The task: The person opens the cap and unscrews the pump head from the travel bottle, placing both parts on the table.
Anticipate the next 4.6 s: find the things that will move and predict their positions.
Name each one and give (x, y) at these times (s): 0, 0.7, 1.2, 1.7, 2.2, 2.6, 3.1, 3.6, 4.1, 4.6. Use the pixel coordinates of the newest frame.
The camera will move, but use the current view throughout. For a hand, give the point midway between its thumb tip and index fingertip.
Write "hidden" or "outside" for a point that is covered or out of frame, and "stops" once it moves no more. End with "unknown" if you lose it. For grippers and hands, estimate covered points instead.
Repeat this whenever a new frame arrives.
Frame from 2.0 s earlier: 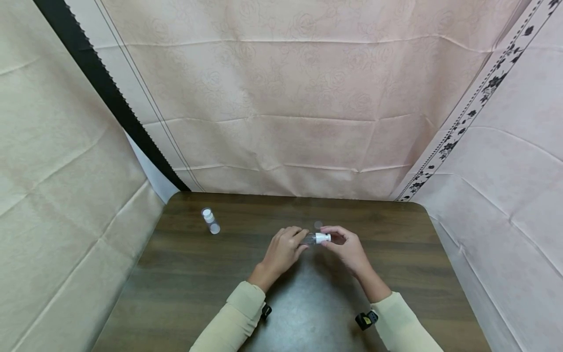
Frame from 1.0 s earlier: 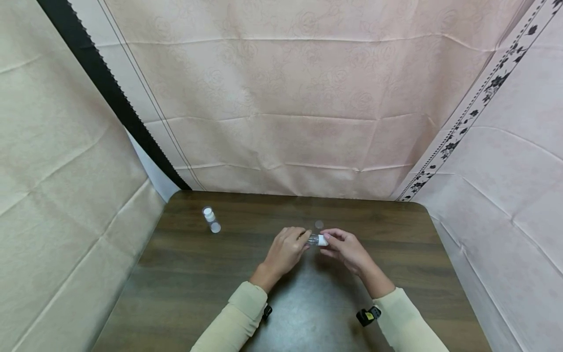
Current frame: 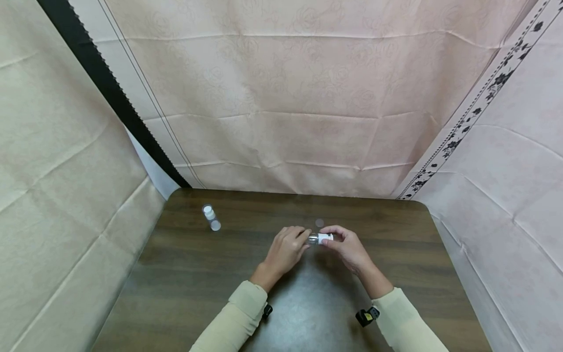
clear travel bottle body: (311, 240) (309, 240) (309, 239) (308, 237) (308, 236) (308, 234) (308, 234) (307, 233) (304, 233) (302, 231)
white pump head: (325, 238) (324, 238) (325, 237) (324, 233) (322, 230) (323, 228) (329, 223) (332, 222) (336, 220) (339, 219)
right hand: (319, 236) (318, 236) (317, 235) (321, 232) (320, 229) (320, 227) (327, 223) (331, 221) (334, 219) (337, 218)

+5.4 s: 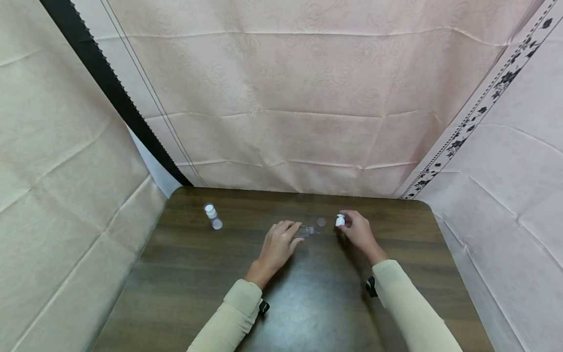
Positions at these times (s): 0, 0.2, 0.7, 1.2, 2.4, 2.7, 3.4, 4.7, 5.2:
clear travel bottle body: (303, 232) (302, 232) (302, 231) (302, 231) (299, 230) (298, 229) (296, 226) (286, 215) (287, 213)
left hand: (301, 232) (300, 232) (300, 231) (300, 231) (297, 228) (296, 227) (294, 226) (289, 214) (290, 212)
right hand: (338, 219) (339, 221) (338, 222) (339, 223) (341, 222) (344, 219) (340, 217) (320, 247) (314, 257)

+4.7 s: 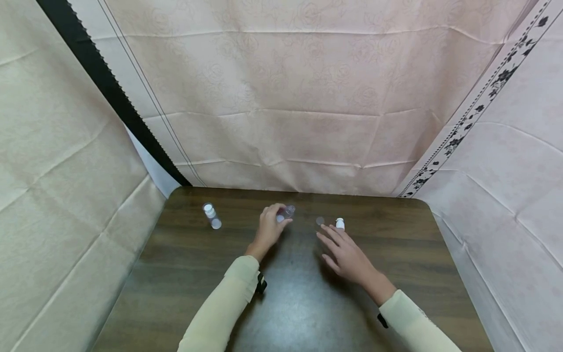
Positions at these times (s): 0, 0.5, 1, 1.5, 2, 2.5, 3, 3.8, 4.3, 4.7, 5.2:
left hand: (288, 213) (288, 211) (289, 211) (292, 212) (292, 213) (281, 211) (271, 216) (249, 227) (226, 230) (210, 227) (202, 218)
right hand: (318, 245) (313, 256) (311, 262) unknown

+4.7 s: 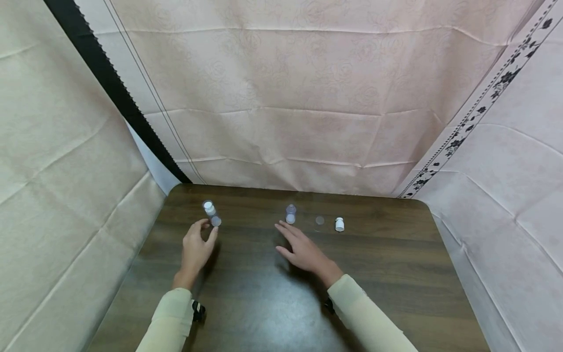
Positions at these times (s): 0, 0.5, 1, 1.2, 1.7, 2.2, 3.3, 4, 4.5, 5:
clear travel bottle with white pump: (213, 215) (213, 215) (212, 216) (212, 215) (211, 215) (211, 216) (223, 214) (244, 218) (267, 222) (288, 231)
clear plastic cap: (208, 205) (208, 205) (209, 206) (208, 206) (208, 206) (210, 207) (225, 203) (250, 208) (277, 215) (301, 227)
left hand: (210, 224) (201, 216) (206, 211) (207, 211) (213, 216) (214, 218) (225, 214) (244, 219) (265, 225) (284, 234)
right hand: (274, 236) (265, 237) (258, 239) (256, 240) (256, 239) (263, 234) (290, 229) (305, 228) (313, 227) (319, 227)

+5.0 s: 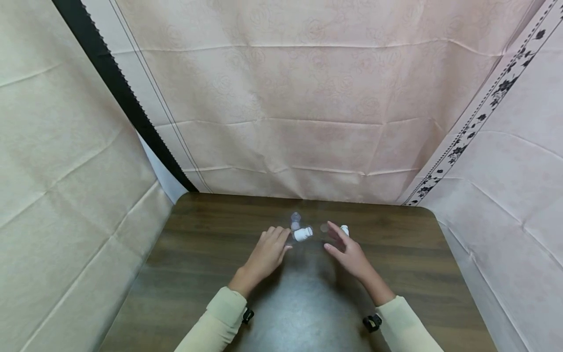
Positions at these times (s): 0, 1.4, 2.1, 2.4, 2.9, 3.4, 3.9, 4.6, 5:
clear travel bottle with white pump: (293, 238) (320, 247) (323, 247) (324, 248) (324, 248) (323, 248) (323, 249) (313, 246) (304, 243)
clear plastic cap: (306, 233) (333, 245) (337, 247) (338, 247) (337, 247) (336, 248) (337, 250) (342, 248) (342, 247)
left hand: (289, 240) (313, 248) (317, 247) (316, 243) (315, 240) (316, 242) (315, 245) (309, 245) (299, 242)
right hand: (324, 233) (323, 244) (327, 246) (328, 245) (327, 245) (326, 247) (326, 249) (332, 248) (334, 247)

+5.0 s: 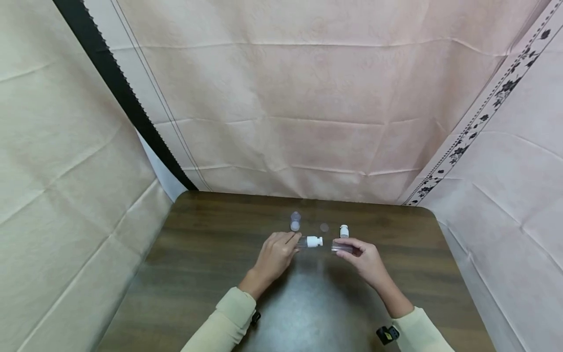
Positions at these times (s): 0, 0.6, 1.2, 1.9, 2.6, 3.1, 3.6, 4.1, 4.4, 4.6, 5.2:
clear travel bottle with white pump: (304, 242) (302, 244) (298, 244) (295, 242) (292, 241) (292, 242) (291, 241) (292, 241) (292, 242) (294, 242) (302, 241)
clear plastic cap: (342, 247) (342, 247) (335, 247) (326, 247) (321, 245) hidden hidden hidden hidden (322, 247) (322, 247)
left hand: (299, 242) (296, 243) (293, 243) (289, 243) (287, 242) (287, 242) (286, 243) (286, 243) (287, 242) (289, 242) (297, 240)
right hand: (334, 247) (333, 246) (326, 247) (319, 248) (318, 252) (317, 252) (316, 252) (316, 251) (317, 251) (319, 248) (326, 238)

